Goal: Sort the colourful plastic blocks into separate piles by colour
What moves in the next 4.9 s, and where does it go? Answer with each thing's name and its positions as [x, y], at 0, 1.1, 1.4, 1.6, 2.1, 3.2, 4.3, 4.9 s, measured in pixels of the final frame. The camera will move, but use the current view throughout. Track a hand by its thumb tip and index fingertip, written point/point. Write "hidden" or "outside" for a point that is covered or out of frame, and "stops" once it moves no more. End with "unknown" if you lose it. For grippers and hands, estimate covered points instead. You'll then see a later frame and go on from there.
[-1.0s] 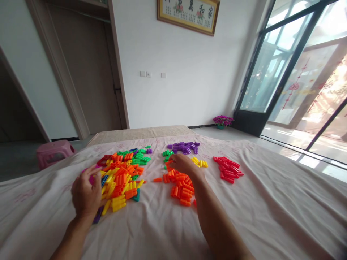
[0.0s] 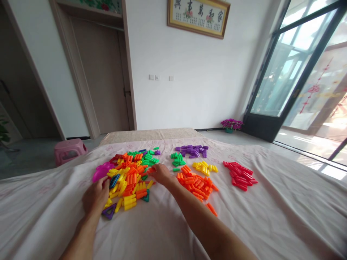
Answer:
orange plastic block: [141, 194] [141, 194] [141, 194] [141, 194] [141, 194] [141, 194] [143, 195] [186, 168]
yellow plastic block: [150, 184] [150, 185] [181, 168] [197, 160] hidden hidden hidden hidden
yellow plastic block: [141, 186] [141, 186] [141, 186] [141, 186] [141, 186] [170, 168] hidden hidden
right hand: [150, 172]/[153, 173] [155, 184]/[153, 185] [183, 163]/[181, 164] [201, 161]/[198, 160] [165, 175]/[157, 173] [175, 172]/[170, 162] [142, 201]/[140, 194] [188, 170]/[184, 167]

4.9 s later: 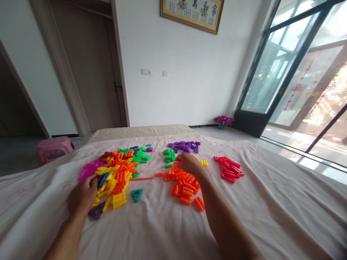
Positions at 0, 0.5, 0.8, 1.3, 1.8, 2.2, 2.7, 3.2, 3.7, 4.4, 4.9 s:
teal triangle tile: [137, 195] [137, 195] [141, 192] [148, 190] [154, 188] stops
blue square frame tile: [102, 180] [102, 180] [108, 180] [120, 179] stops
purple triangle tile: [97, 211] [97, 211] [102, 211] [112, 210] stops
magenta plastic piece: [89, 170] [89, 170] [97, 169] [111, 165] [111, 168] stops
orange plastic block: hidden hidden hidden [139, 171] [148, 174] [177, 165] hidden hidden hidden hidden hidden
orange plastic block: hidden hidden hidden hidden hidden [147, 176] [145, 175] [165, 165] [166, 165] hidden hidden
orange plastic block: hidden hidden hidden hidden [134, 185] [134, 185] [134, 185] [134, 185] [134, 185] [138, 183] [186, 163]
left hand: [96, 177]/[95, 177] [97, 177]/[97, 176] [102, 177]/[102, 175] [113, 175]/[113, 173] [97, 178]/[96, 177] [101, 178]/[100, 177] stops
right hand: [180, 165]/[176, 163] [136, 199]/[136, 189] [144, 198]/[143, 194] [142, 184]/[135, 171] [151, 170]/[147, 170] [181, 164]/[179, 166] [147, 179]/[144, 179] [167, 166]/[162, 165] [169, 168]/[165, 169] [143, 188]/[141, 180] [192, 167]/[184, 158]

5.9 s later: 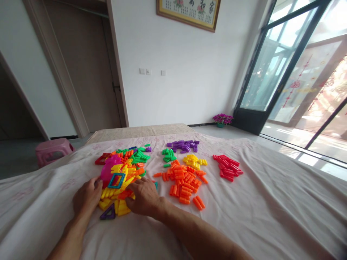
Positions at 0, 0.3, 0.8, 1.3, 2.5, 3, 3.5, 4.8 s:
blue square frame tile: [116, 181] [116, 181] [116, 181] [116, 181] [116, 181] [116, 181] [117, 181] [92, 184]
orange plastic block: [125, 194] [154, 172] hidden hidden hidden hidden hidden hidden
orange plastic block: hidden hidden hidden hidden [139, 171] [141, 168] [178, 171] hidden
left hand: [101, 179]/[99, 179] [101, 178]/[99, 178] [100, 180]/[99, 180] [99, 179]/[99, 180] [102, 179]/[100, 177] [102, 178]/[102, 176] [113, 178]/[110, 182] [115, 175]/[116, 175]
right hand: [126, 200]/[127, 191] [157, 177]/[154, 167] [191, 172]/[187, 169] [187, 165]/[183, 160] [156, 174]/[148, 168] [144, 170]/[142, 169] [178, 158]/[177, 163] [144, 182]/[139, 173]

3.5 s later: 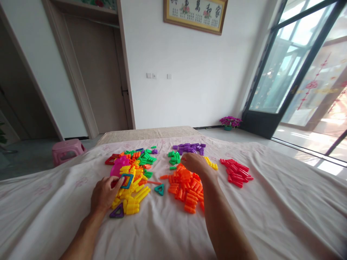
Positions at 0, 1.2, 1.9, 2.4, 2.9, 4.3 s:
blue square frame tile: [126, 181] [105, 183] stops
yellow plastic block: hidden [146, 179] [179, 156] [203, 154] hidden hidden
left hand: [121, 178]/[118, 182] [124, 175]/[124, 175] [136, 178]/[137, 176] [103, 179]/[100, 177] [108, 179]/[107, 176] [108, 178]/[108, 176]
right hand: [184, 161]/[183, 166] [150, 183]/[146, 175] [180, 159]/[177, 156] [203, 155]/[202, 150] [143, 190]/[141, 187] [145, 197]/[136, 190]

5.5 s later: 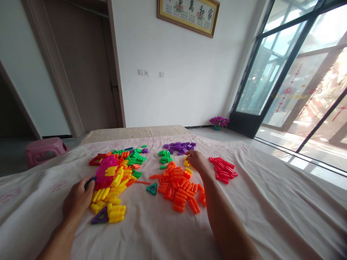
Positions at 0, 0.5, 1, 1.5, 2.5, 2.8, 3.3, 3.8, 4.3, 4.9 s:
blue square frame tile: [90, 182] [90, 182] [88, 183] [89, 183] [95, 180] [96, 178] [100, 182] stops
yellow plastic block: [117, 214] [117, 214] [117, 211] [159, 161] hidden hidden hidden hidden hidden hidden
yellow plastic block: hidden hidden hidden hidden hidden [116, 200] [122, 202] [170, 158] hidden hidden
left hand: [93, 180]/[93, 178] [93, 180]/[92, 178] [93, 180]/[92, 177] [94, 180]/[93, 177] [98, 180]/[96, 175] [100, 177]/[100, 173] [98, 179]/[99, 175] [98, 181]/[99, 177] stops
right hand: [190, 158]/[186, 155] [186, 160]/[182, 157] [118, 219]/[118, 204] [161, 165]/[158, 158] [119, 212]/[113, 193] [126, 200]/[123, 197] [125, 207]/[120, 204] [175, 159]/[169, 149] [181, 154]/[175, 149] [111, 223]/[108, 217]

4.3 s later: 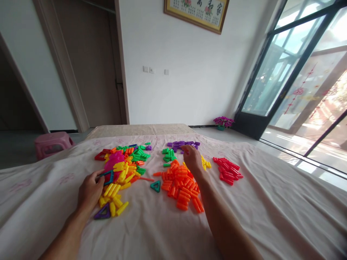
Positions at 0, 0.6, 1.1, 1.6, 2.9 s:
blue square frame tile: [107, 178] [106, 178] [106, 177] [98, 180] [101, 179]
yellow plastic block: [122, 209] [117, 208] [127, 201] [150, 174] hidden
left hand: [103, 175]/[105, 171] [102, 176]/[104, 171] [103, 176]/[104, 171] [94, 176]/[96, 170] [99, 176]/[102, 170]
right hand: [186, 153]/[180, 148] [116, 217]/[113, 210] [130, 209]/[124, 200] [155, 179]/[147, 172] [130, 189]/[128, 181]

